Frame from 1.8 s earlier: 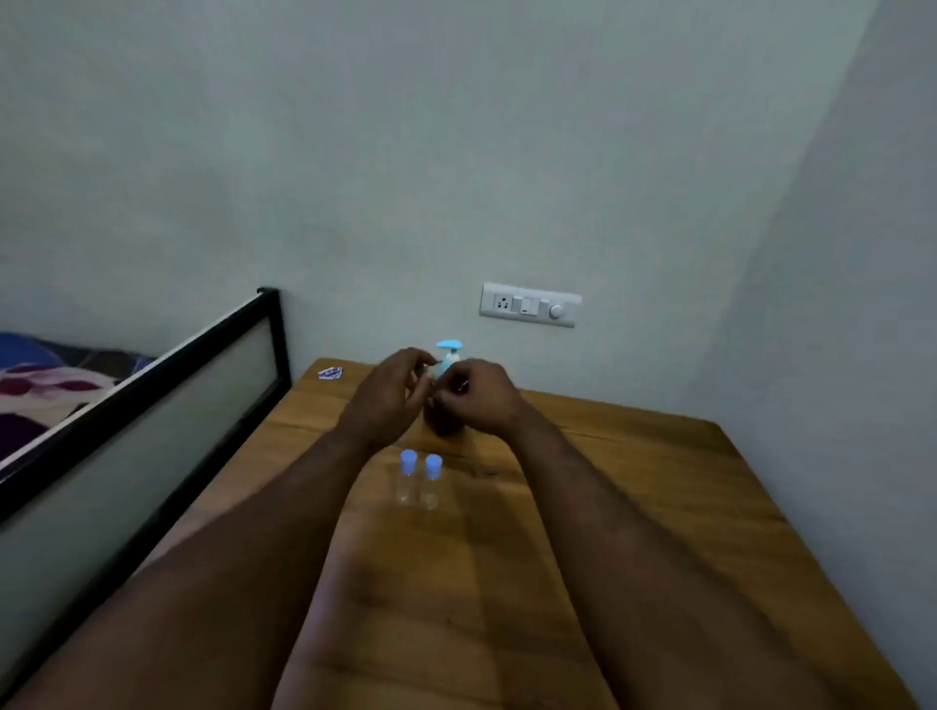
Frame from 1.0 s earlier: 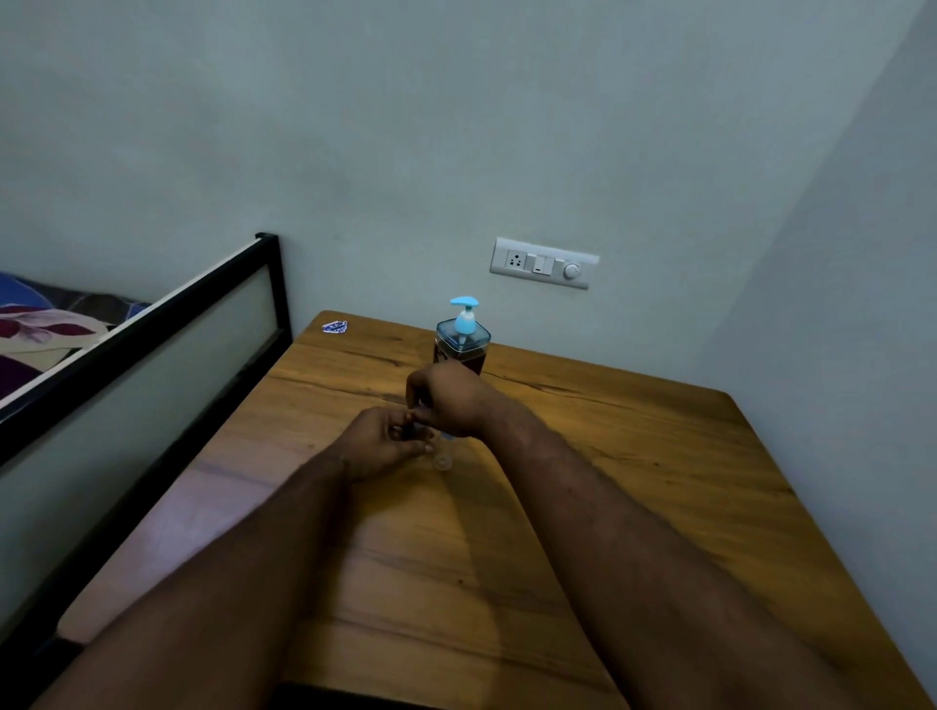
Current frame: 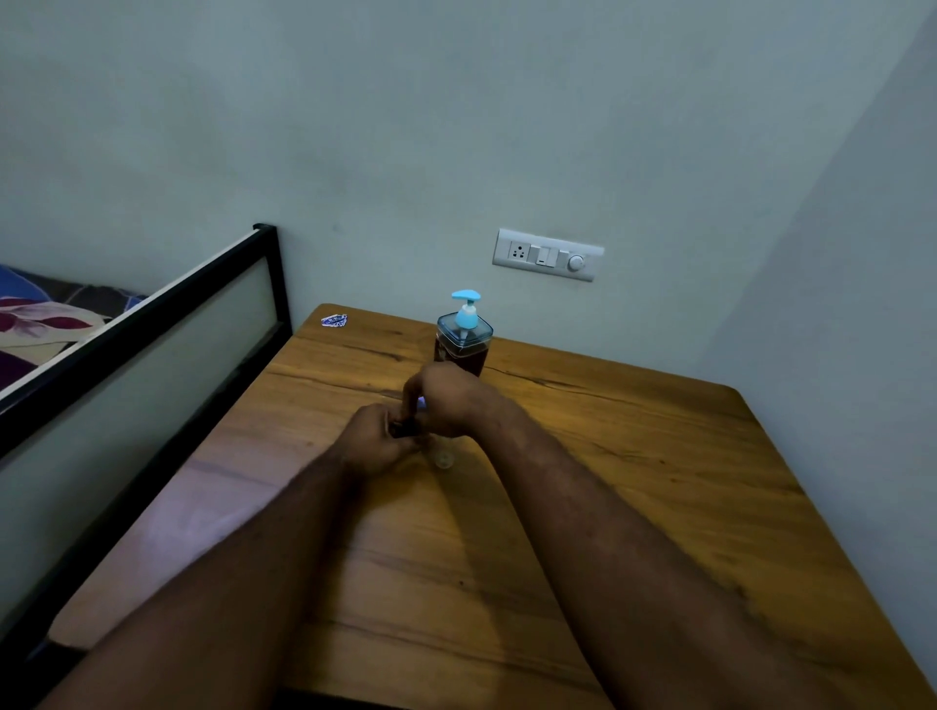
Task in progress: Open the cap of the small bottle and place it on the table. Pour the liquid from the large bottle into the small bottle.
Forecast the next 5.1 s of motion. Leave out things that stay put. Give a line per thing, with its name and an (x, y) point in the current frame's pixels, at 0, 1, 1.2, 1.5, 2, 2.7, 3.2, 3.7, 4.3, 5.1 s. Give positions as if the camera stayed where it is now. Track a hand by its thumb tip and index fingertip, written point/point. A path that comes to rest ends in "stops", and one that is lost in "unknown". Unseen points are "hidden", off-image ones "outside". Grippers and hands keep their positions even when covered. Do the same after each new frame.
large pump bottle with blue top: (463, 345) (463, 345) (463, 345) (463, 345) (463, 345) (463, 345) (463, 345) (463, 345) (463, 345) (518, 397)
small clear bottle: (444, 454) (444, 454) (444, 454) (450, 451) (488, 449) (484, 453) (485, 456) (489, 440) (488, 439) (474, 429)
small clear bottle: (411, 432) (424, 425) (426, 425) (429, 417) stops
small blue cap: (420, 404) (545, 449) hidden hidden hidden hidden hidden (549, 453) (549, 453) hidden
small blue cap: (449, 426) (449, 426) (449, 426) (459, 421) (497, 420) (493, 421) (490, 422) (591, 422) hidden hidden
left hand: (423, 441)/(429, 431) (447, 468)/(442, 417) (447, 467)/(444, 413) (443, 445)/(411, 366) (498, 451)/(494, 425) (490, 455)/(489, 429) (489, 456)/(489, 426) (498, 456)/(491, 429) (499, 451)/(489, 429) (487, 439)/(482, 423)
right hand: (413, 411)/(406, 400) (532, 449)/(525, 434) (475, 421)/(479, 397) (456, 431)/(459, 421) (480, 424)/(496, 418) (479, 430)/(475, 415) (481, 432)/(475, 414) (590, 435)/(579, 425) (492, 364)/(520, 333) (506, 414)/(540, 357)

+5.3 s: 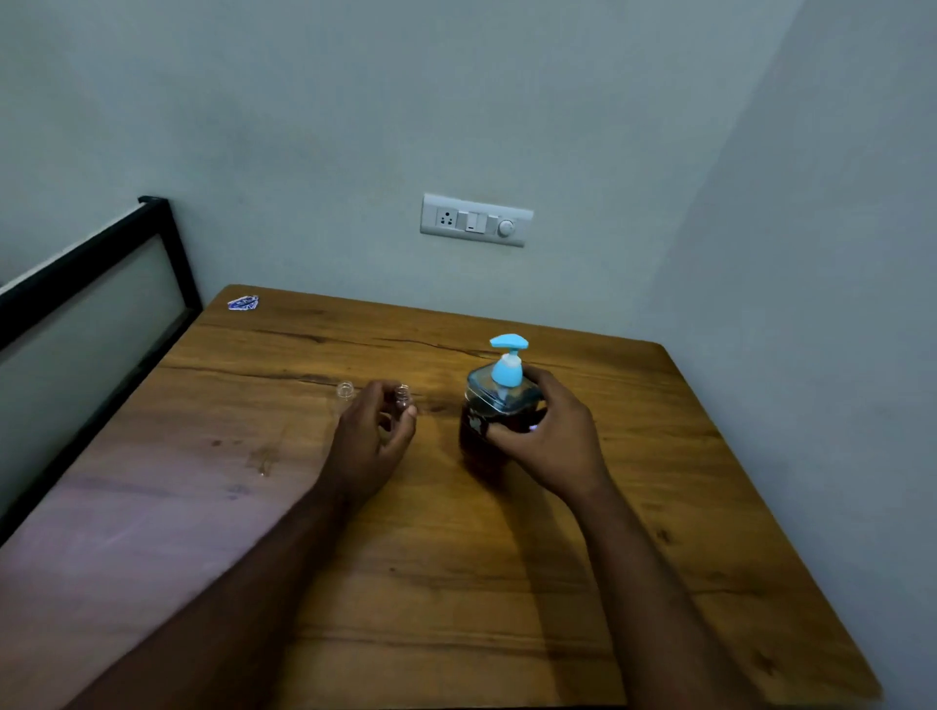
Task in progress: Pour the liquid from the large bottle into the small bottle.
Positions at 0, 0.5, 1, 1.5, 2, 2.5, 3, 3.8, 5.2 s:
large pump bottle with blue top: (499, 416) (546, 455) stops
small clear bottle: (398, 407) (506, 416) stops
left hand: (412, 412)/(412, 397) (519, 422)/(522, 399) (540, 424)/(539, 390) (544, 439)/(507, 360) (540, 443)/(504, 367) (538, 441)/(507, 369) (539, 441)/(508, 370) (539, 443)/(510, 374) (540, 442)/(514, 377)
right hand: (489, 431)/(522, 364) (528, 483)/(562, 410) (559, 337)/(537, 377) (526, 337)/(533, 377) (532, 358)/(531, 393) (524, 358)/(529, 393) (523, 349)/(526, 393) (519, 351)/(522, 404) (517, 358)/(519, 405)

